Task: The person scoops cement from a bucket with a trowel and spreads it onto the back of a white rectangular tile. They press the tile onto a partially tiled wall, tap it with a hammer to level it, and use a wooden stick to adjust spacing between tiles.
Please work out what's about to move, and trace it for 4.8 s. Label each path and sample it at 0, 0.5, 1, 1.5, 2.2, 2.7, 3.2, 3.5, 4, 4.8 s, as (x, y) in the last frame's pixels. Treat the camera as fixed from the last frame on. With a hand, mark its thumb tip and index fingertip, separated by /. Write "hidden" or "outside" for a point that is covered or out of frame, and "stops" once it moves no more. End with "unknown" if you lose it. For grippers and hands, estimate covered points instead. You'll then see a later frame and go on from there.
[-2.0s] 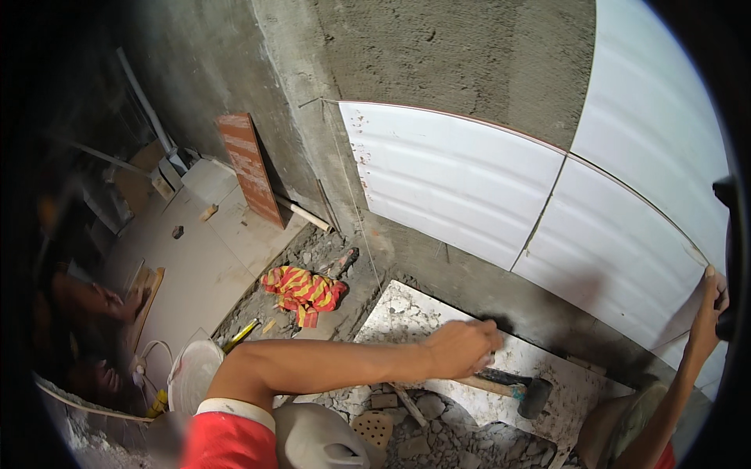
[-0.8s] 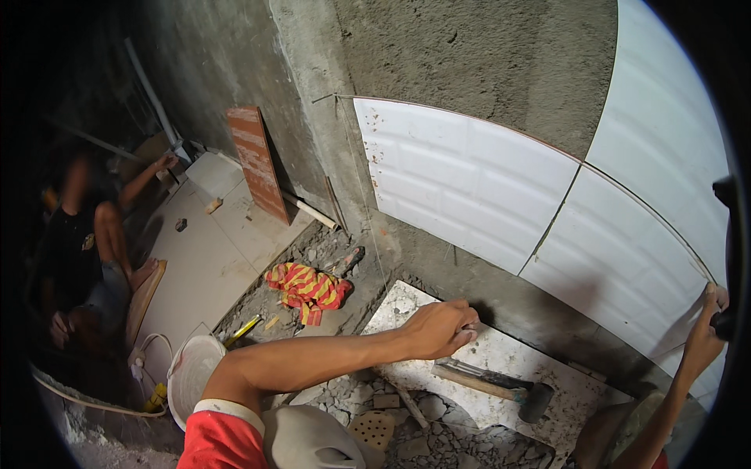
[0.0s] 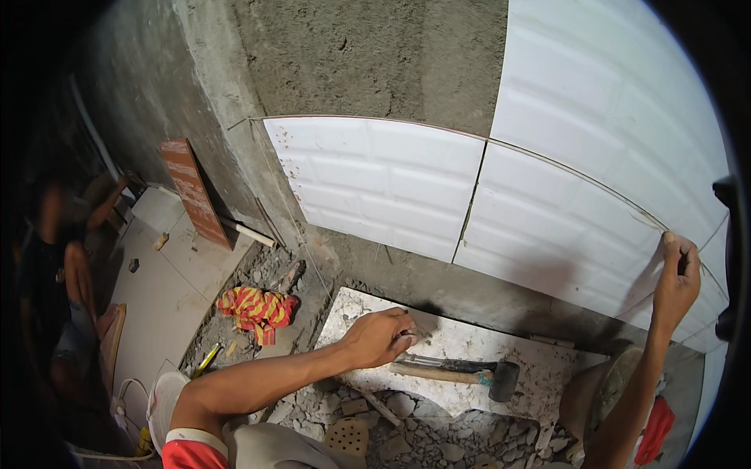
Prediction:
thin guide string: (469, 135) (468, 131) (470, 130) (473, 131) (468, 122) (477, 138) (487, 167) (500, 177) (491, 166) (495, 156)
left hand: (412, 341)/(408, 331) (411, 340)/(409, 329) (401, 293)/(395, 282) (348, 167)/(301, 143) (352, 172)/(299, 145) (353, 168)/(303, 147) (360, 174)/(313, 165) (370, 184)/(326, 177) (406, 187)/(352, 197) (414, 202)/(370, 197)
right hand: (671, 236)/(670, 243) (671, 232)/(668, 241) (668, 232)/(670, 243) (668, 230)/(669, 242) (668, 227)/(668, 240) (670, 233)/(669, 247) (674, 246)/(672, 262) (676, 247)/(674, 265) (671, 241)/(670, 258) (669, 235)/(670, 255)

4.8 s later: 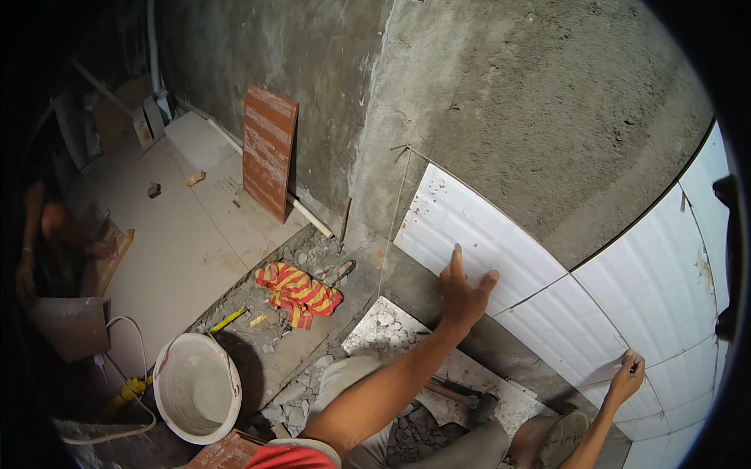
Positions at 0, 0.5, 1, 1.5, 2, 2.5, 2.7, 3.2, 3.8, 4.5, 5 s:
rubber mallet with wooden handle: (465, 400) (465, 400) (465, 400) (465, 400) (465, 400) (461, 397) (475, 399) (471, 319) (359, 293) (358, 291) (419, 271)
thin guide string: (540, 244) (540, 246) (542, 248) (526, 243) (393, 198) stops
left hand: (493, 274)/(455, 249) (496, 273)/(455, 250) (494, 275)/(455, 251) (485, 265)/(457, 248) (393, 221)/(385, 224) (459, 239)/(439, 207) (476, 255)/(444, 212) (489, 272)/(443, 222) (493, 275)/(438, 228) (491, 277)/(440, 229) (497, 285)/(459, 248)
right hand: (632, 350)/(628, 362) (632, 351)/(628, 364) (637, 355)/(632, 365) (628, 397)/(621, 406) (463, 435)/(465, 431) (463, 389)/(461, 394) (471, 397)/(474, 399) (464, 336)/(471, 323) (354, 316)/(351, 294) (346, 309)/(345, 298) (422, 275)/(417, 252)

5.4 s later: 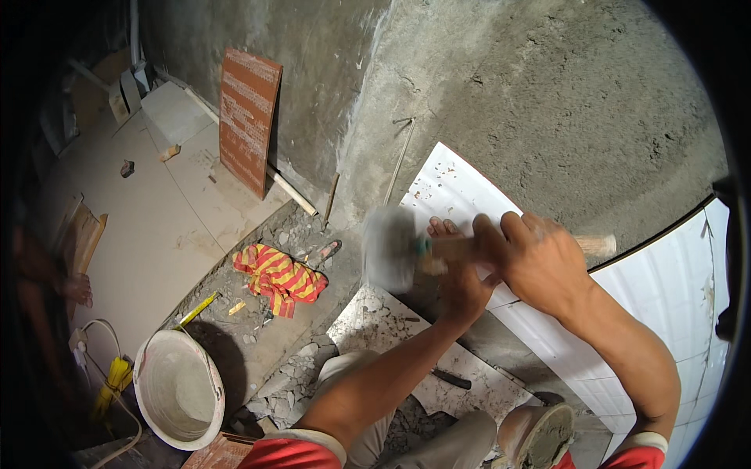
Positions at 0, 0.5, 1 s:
right hand: (489, 252)/(483, 221) (486, 260)/(484, 230) (481, 266)/(480, 239)

